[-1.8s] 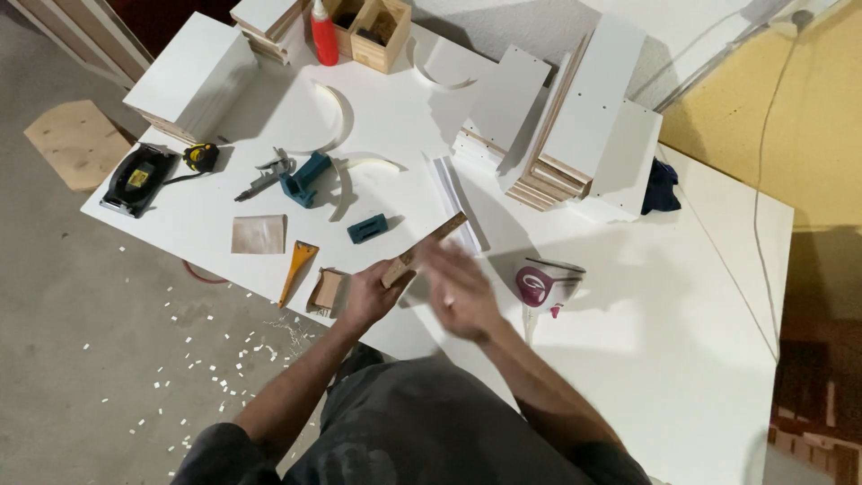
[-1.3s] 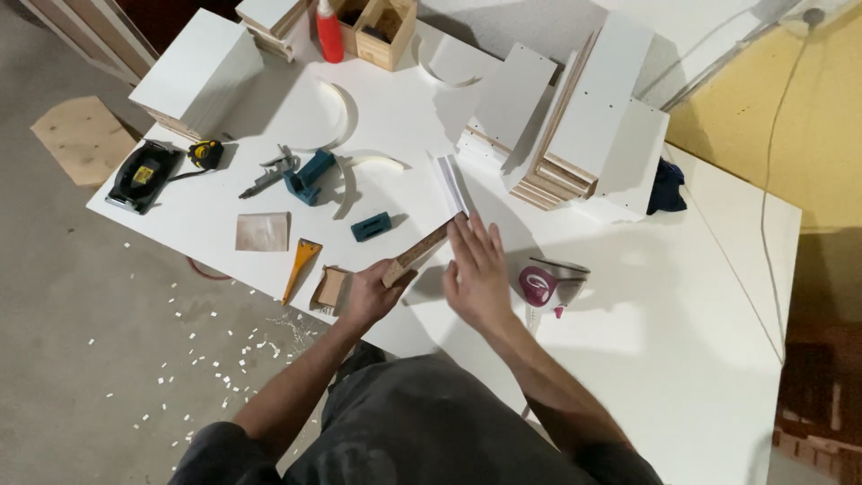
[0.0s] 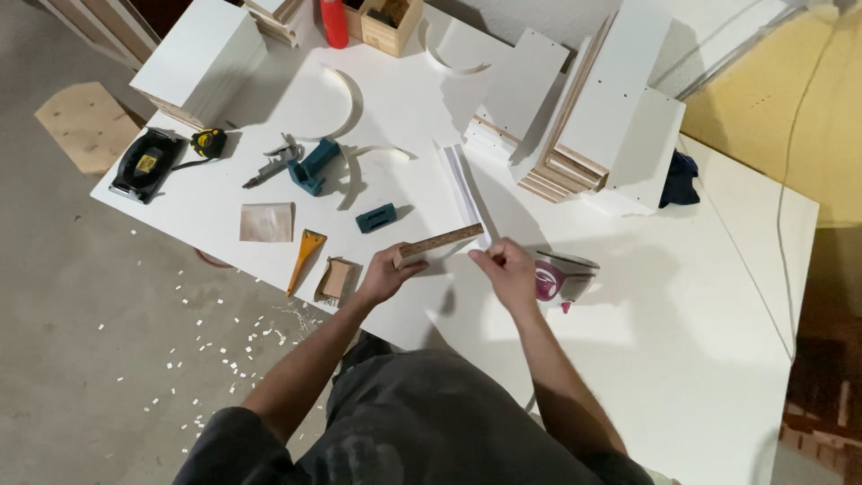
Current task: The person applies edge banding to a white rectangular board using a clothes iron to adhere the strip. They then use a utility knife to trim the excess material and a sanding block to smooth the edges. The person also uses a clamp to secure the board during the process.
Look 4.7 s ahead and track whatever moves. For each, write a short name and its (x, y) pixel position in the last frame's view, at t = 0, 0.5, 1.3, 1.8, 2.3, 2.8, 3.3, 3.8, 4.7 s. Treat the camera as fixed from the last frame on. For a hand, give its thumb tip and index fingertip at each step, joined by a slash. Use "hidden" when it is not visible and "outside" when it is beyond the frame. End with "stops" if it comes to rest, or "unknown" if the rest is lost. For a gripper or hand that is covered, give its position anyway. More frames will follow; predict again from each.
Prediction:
white edge banding strip: (384, 150) (384, 150) (384, 143) (477, 194) (478, 242) (476, 245) (460, 226) (468, 187) hidden
long folded white paper strip: (466, 195) (466, 195) (466, 195) (466, 195) (466, 195) (466, 195) (466, 195) (460, 196) (429, 222)
left hand: (425, 268)/(421, 252) (389, 263)/(403, 227) (359, 151)/(360, 154) (433, 230)/(429, 213) (421, 252)/(421, 245) (418, 251)/(420, 249) (434, 178)/(426, 176) (468, 212)/(460, 210) (424, 211)/(415, 199)
right hand: (472, 251)/(485, 254) (468, 247)/(472, 235) (464, 245)/(469, 229) (469, 245)/(477, 230) (481, 248)/(492, 221) (487, 245)/(490, 240) (484, 246)/(485, 239) (483, 243)/(483, 235) (484, 232)/(486, 224)

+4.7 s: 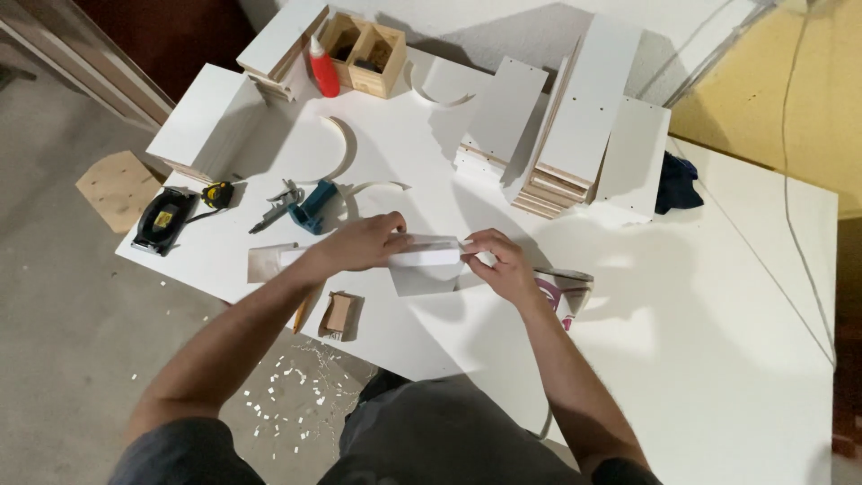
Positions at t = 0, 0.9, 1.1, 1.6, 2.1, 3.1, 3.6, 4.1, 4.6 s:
long folded white paper strip: (411, 252) (366, 262) (357, 263) (355, 259) (378, 260) (398, 257) (399, 256) (390, 259) (362, 262)
purple and white clothes iron: (564, 295) (564, 295) (564, 295) (564, 295) (564, 295) (561, 295) (534, 265) (490, 258) (428, 254)
left hand: (406, 242)/(398, 232) (441, 261)/(448, 255) (436, 263)/(448, 255) (426, 265)/(432, 254) (421, 278)/(408, 242) (424, 266)/(415, 251) (423, 266)/(413, 248) (425, 269)/(417, 252) (425, 270)/(415, 244)
right hand: (467, 257)/(466, 249) (469, 265)/(481, 239) (458, 259)/(463, 252) (444, 264)/(445, 259) (442, 264)/(442, 262) (546, 313)/(560, 313) (536, 263)/(566, 251) (470, 251)/(507, 235) (405, 247)/(442, 231)

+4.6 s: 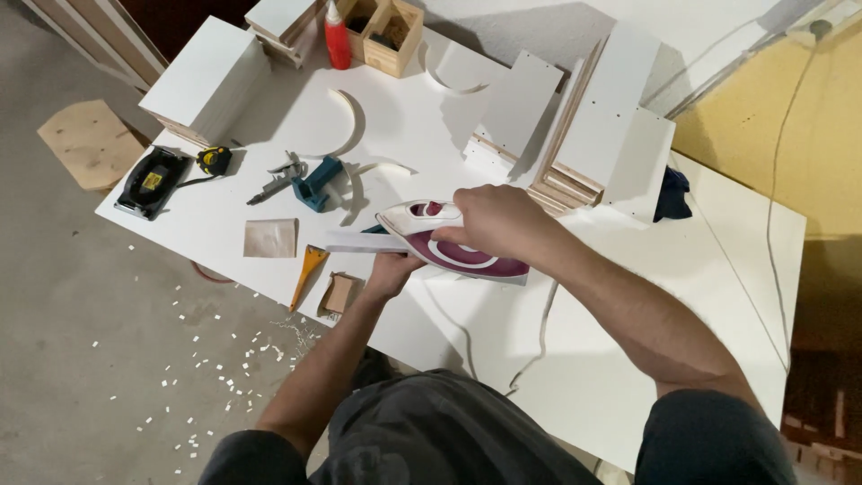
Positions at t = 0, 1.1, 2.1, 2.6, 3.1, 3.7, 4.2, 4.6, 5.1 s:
small white rectangular board: (431, 273) (446, 264) (438, 267) (434, 269) (448, 263) stops
long folded white paper strip: (373, 242) (405, 242) (348, 239) (385, 243) (408, 243) (358, 241) (364, 241) (404, 241) (374, 243)
purple and white clothes iron: (454, 241) (518, 242) (416, 235) (471, 241) (515, 243) (430, 240) (439, 241) (514, 246) (460, 245)
right hand: (435, 232)/(470, 220) (504, 235)/(535, 222) (394, 231)/(427, 212) (455, 239)/(487, 218) (499, 235)/(531, 222) (410, 238)/(442, 218) (421, 235)/(451, 215) (499, 241)/(531, 223) (444, 240)/(473, 223)

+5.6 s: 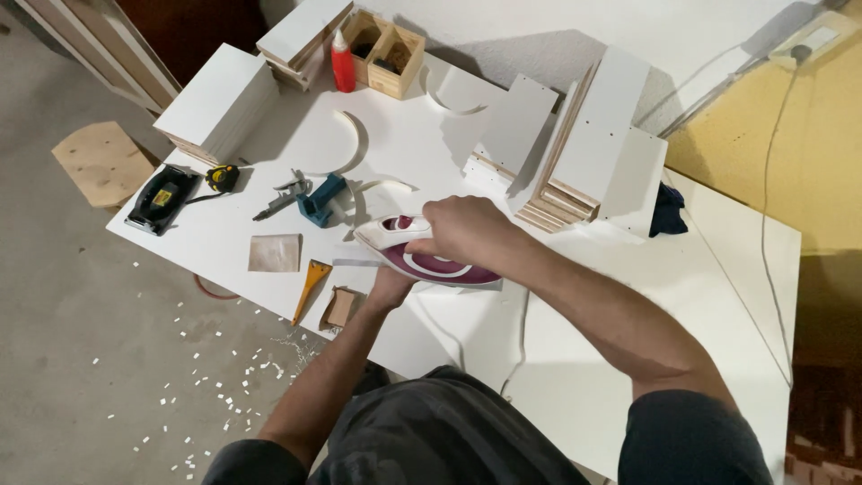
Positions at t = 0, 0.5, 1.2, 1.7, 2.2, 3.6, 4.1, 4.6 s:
small white rectangular board: (446, 273) (447, 273) (454, 276) (449, 277) (449, 279) (216, 347) (224, 331) (381, 286)
white edge banding strip: hidden hidden hidden hidden hidden (212, 342) (216, 326) (381, 282)
long folded white paper strip: (357, 253) (407, 255) (404, 254) (401, 256) (398, 255) (456, 199) stops
purple and white clothes iron: (427, 251) (536, 258) (562, 274) (551, 306) stops
small wooden block: (341, 307) (341, 307) (341, 307) (341, 307) (341, 307) (328, 307) (316, 305) (452, 233)
left hand: (440, 269)/(433, 244) (437, 271)/(432, 253) (439, 270)/(430, 251) (434, 271)/(429, 255) (433, 270)/(427, 252) (231, 350)/(209, 348) (235, 337)/(214, 332) (382, 297)/(371, 281)
right hand: (408, 249)/(437, 228) (525, 252)/(556, 243) (554, 285)/(568, 292) (543, 317)/(558, 320) (489, 290)/(500, 285) (354, 307)/(343, 300) (334, 311)/(324, 304) (450, 239)/(451, 226)

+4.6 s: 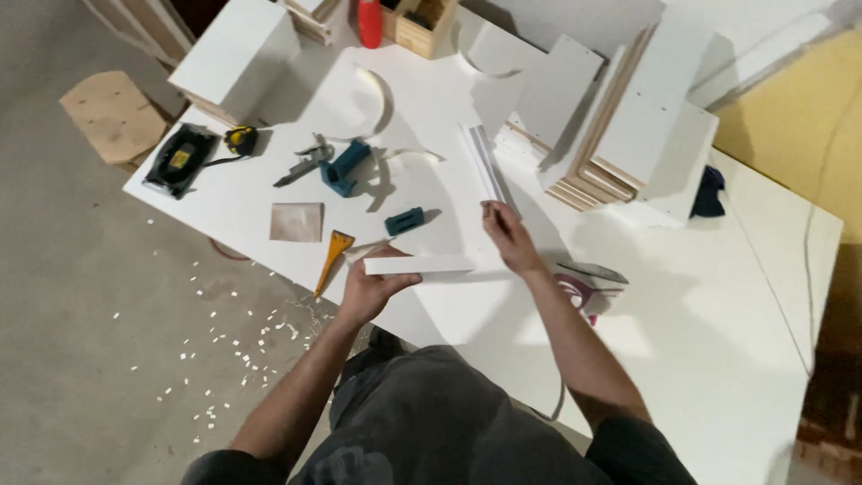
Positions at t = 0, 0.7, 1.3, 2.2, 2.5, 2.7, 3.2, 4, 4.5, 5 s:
small white rectangular board: (419, 268) (469, 261) (427, 261) (470, 261) (462, 262) (443, 260) (426, 257) (469, 261) (430, 258) (440, 258)
white edge banding strip: (419, 264) (466, 253) (425, 257) (469, 256) (459, 257) (439, 256) (425, 253) (467, 254) (427, 254) (437, 254)
small wooden block: (496, 216) (533, 253) (441, 249) (536, 260) (508, 262) (470, 262) (442, 256) (528, 254) (448, 249) (467, 251)
left hand: (420, 280)/(408, 263) (459, 270)/(452, 256) (455, 275)/(451, 256) (462, 271)/(454, 256) (459, 271)/(451, 258) (463, 270)/(454, 255) (453, 270)/(449, 256) (461, 271)/(452, 257) (458, 269)/(450, 255) (463, 276)/(454, 259)
right hand: (487, 219)/(488, 205) (514, 276)/(514, 239) (440, 270)/(436, 236) (525, 278)/(525, 245) (501, 279)/(501, 247) (466, 277)/(466, 246) (439, 275)/(439, 238) (516, 276)/(521, 246) (446, 269)/(445, 239) (459, 271)/(461, 238)

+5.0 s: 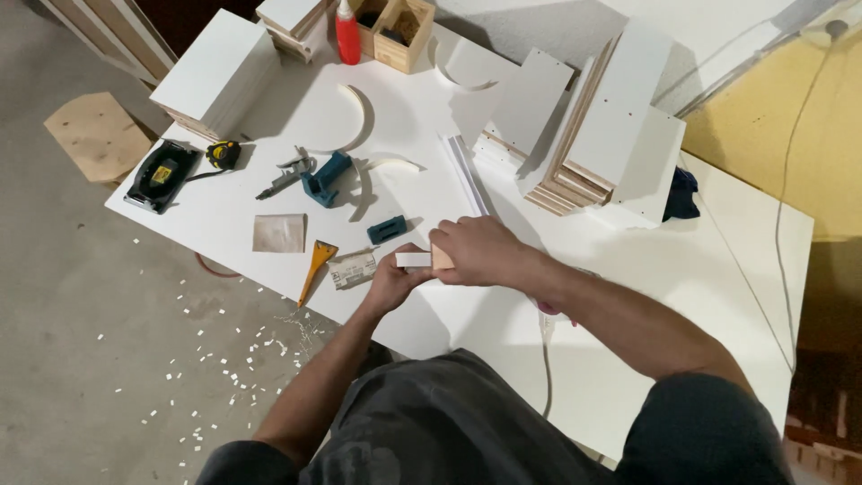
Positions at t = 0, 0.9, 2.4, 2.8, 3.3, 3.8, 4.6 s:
small white rectangular board: (419, 263) (417, 261) (446, 265) stops
white edge banding strip: (416, 259) (414, 257) (445, 259) stops
small wooden block: (442, 253) (437, 258) (482, 274) (475, 267) stops
large teal edge banding end cutter: (326, 178) (326, 178) (326, 178) (326, 178) (336, 178) (437, 149) (472, 165)
left hand: (443, 280)/(434, 264) (438, 275)/(430, 261) (428, 273)/(419, 254) (373, 248)/(363, 232) (325, 186)/(321, 180) (407, 164)/(408, 147) (463, 189)/(443, 178)
right hand: (437, 274)/(439, 243) (439, 274)/(441, 249) (462, 262)/(466, 258) (458, 278)/(470, 258) (463, 278)/(470, 266) (510, 241)/(519, 212) (512, 254)/(515, 225)

